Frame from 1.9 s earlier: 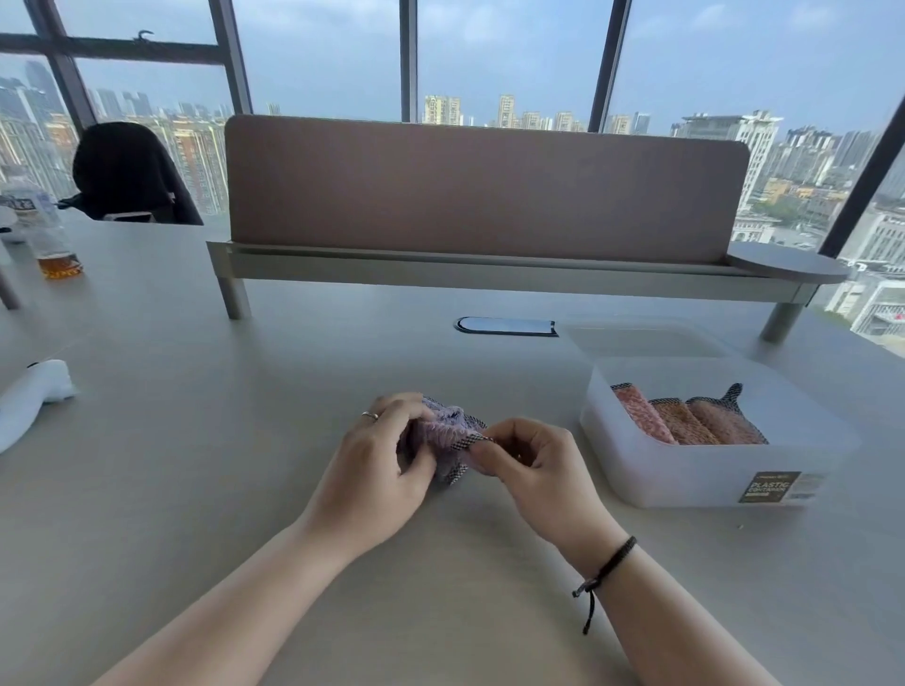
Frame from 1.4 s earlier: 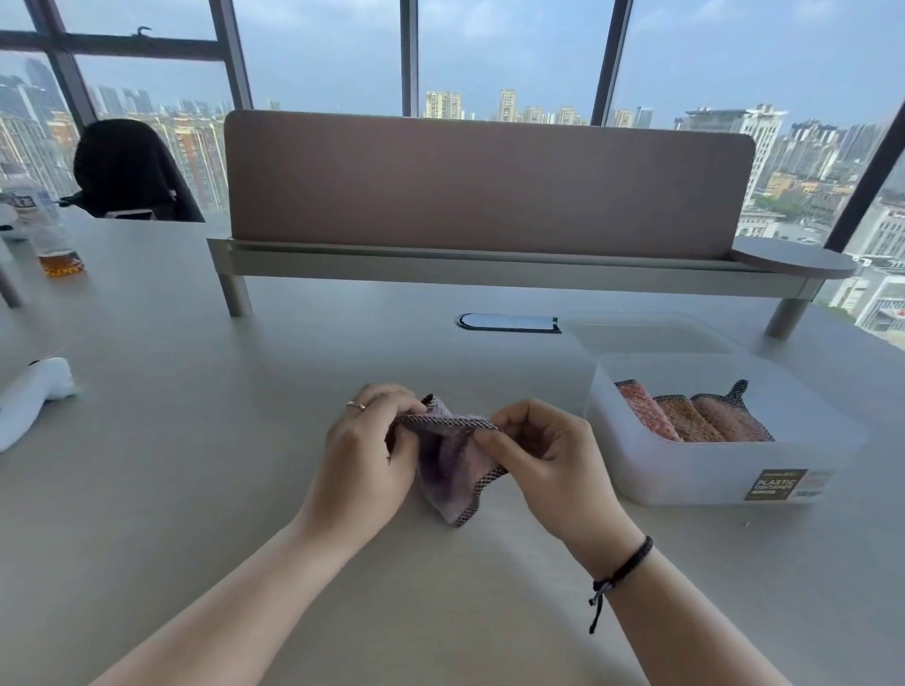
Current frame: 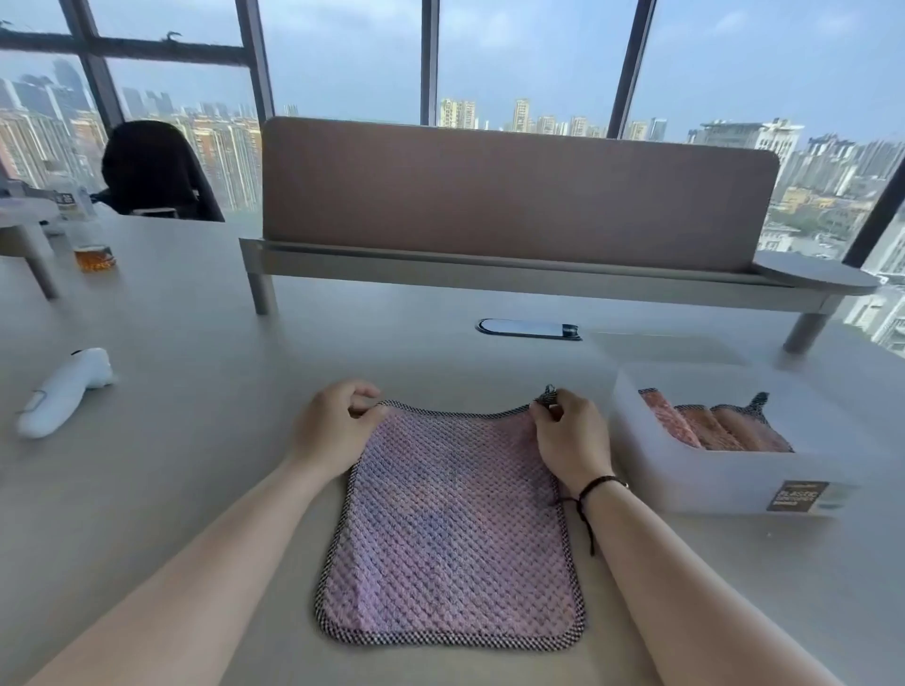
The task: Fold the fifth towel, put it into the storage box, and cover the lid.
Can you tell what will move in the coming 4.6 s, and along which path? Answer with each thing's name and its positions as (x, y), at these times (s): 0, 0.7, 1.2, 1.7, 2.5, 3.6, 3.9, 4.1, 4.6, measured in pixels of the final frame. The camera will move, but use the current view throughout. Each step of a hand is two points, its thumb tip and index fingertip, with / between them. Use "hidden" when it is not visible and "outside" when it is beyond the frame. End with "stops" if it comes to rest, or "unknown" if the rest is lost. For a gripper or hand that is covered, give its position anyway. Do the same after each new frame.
purple knitted towel: (450, 523) (456, 511) (462, 517) (473, 513) (470, 485) (447, 488) (456, 468) (455, 473) (451, 491)
left hand: (388, 405)/(378, 396) (394, 497)/(372, 496) (375, 625)/(378, 598) (362, 608)/(386, 558) (382, 436)/(388, 441) (452, 472)/(448, 431) (452, 483)/(451, 424) (457, 495)/(441, 426) (422, 461)/(413, 457)
right hand: (535, 405)/(541, 423) (532, 473)/(548, 467) (559, 624)/(558, 612) (583, 621)/(585, 583) (559, 440)/(554, 435) (441, 435)/(439, 432) (440, 462)/(465, 421) (459, 464)/(491, 420) (479, 493)/(506, 488)

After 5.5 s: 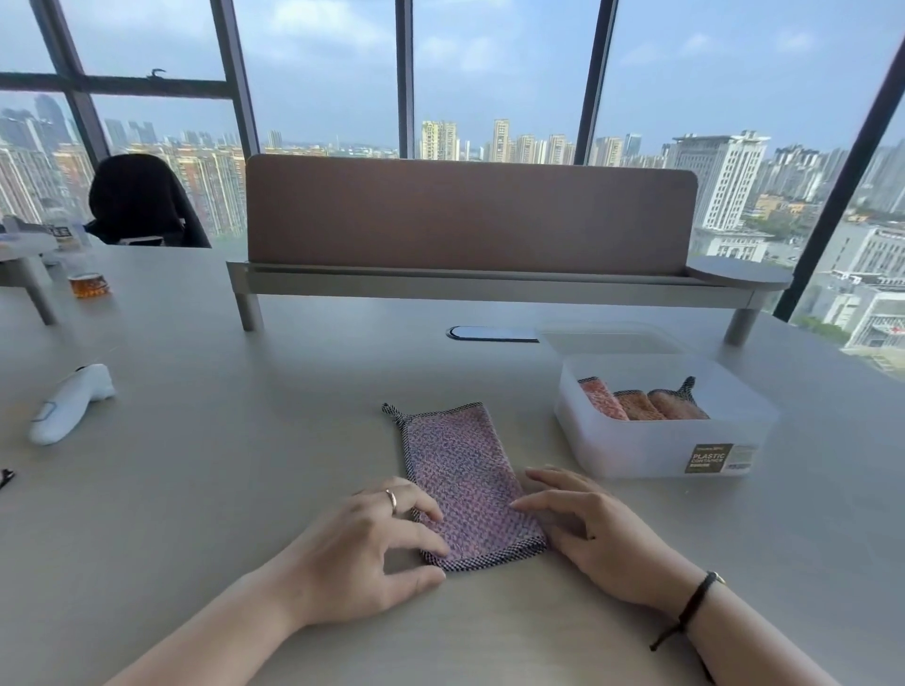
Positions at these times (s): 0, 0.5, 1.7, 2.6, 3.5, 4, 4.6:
purple knitted towel: (467, 484) (460, 476) (457, 460) (444, 447) (459, 455) stops
left hand: (447, 571)/(452, 550) (451, 563)/(443, 530) (434, 423)/(415, 433) (480, 525)/(487, 455) (444, 474)/(448, 472) (436, 471)/(444, 457) (435, 452)/(429, 451)
right hand: (546, 525)/(507, 507) (520, 522)/(502, 514) (482, 423)/(489, 429) (442, 454)/(451, 415) (468, 498)/(468, 475) (480, 479)/(487, 477) (498, 461)/(502, 461)

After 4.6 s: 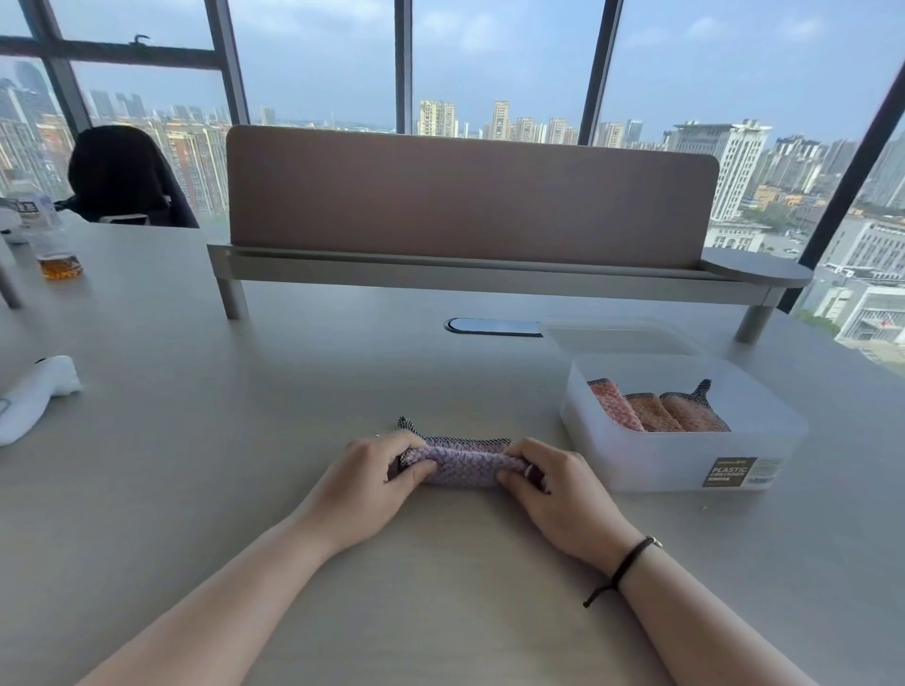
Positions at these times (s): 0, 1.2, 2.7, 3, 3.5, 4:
purple knitted towel: (464, 463) (476, 455) (441, 468) (459, 476) (605, 430) (649, 395)
left hand: (432, 462)/(425, 460) (498, 494)/(483, 425) (441, 439)/(419, 420) (468, 436)/(444, 391) (641, 374)/(619, 342) (650, 354)/(649, 341)
right hand: (501, 473)/(506, 473) (494, 430)/(508, 424) (458, 494)/(463, 486) (494, 535)/(510, 511) (643, 458)/(639, 413) (694, 407)/(671, 381)

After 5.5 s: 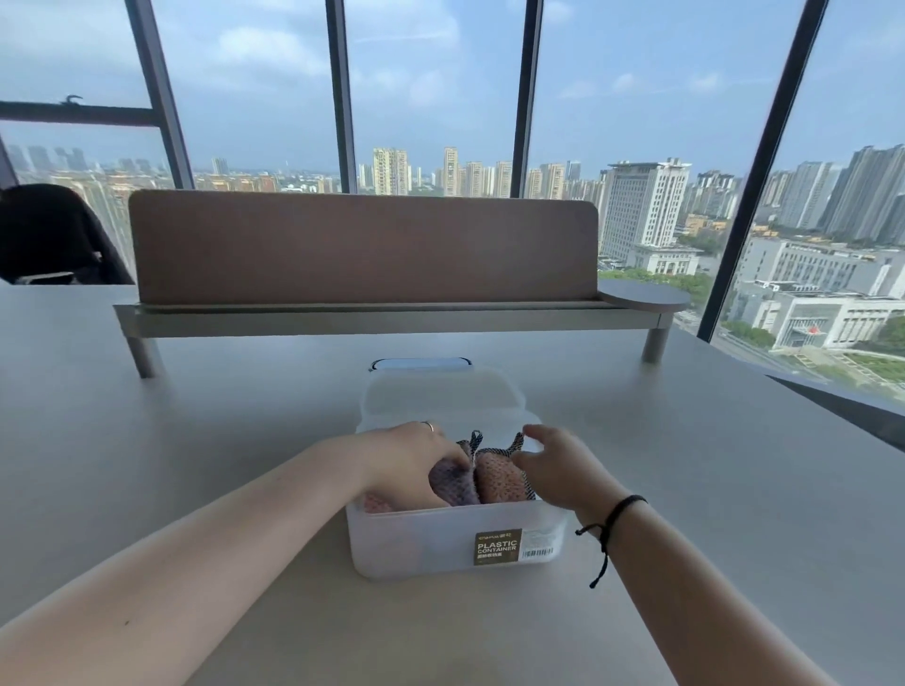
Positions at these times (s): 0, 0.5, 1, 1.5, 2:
purple knitted towel: (455, 482) (357, 505) (357, 505) hidden hidden
translucent plastic storage box with hinged lid: (457, 512) (352, 541) (348, 534) (316, 539) (311, 544)
left hand: (462, 514)/(472, 464) (271, 426)/(275, 425) (254, 428)/(273, 406) (222, 503)/(236, 447) (234, 529)/(231, 450)
right hand: (517, 450)/(524, 423) (419, 461)/(433, 437) (463, 397)/(433, 416) (408, 498)/(436, 436) (399, 512)/(433, 452)

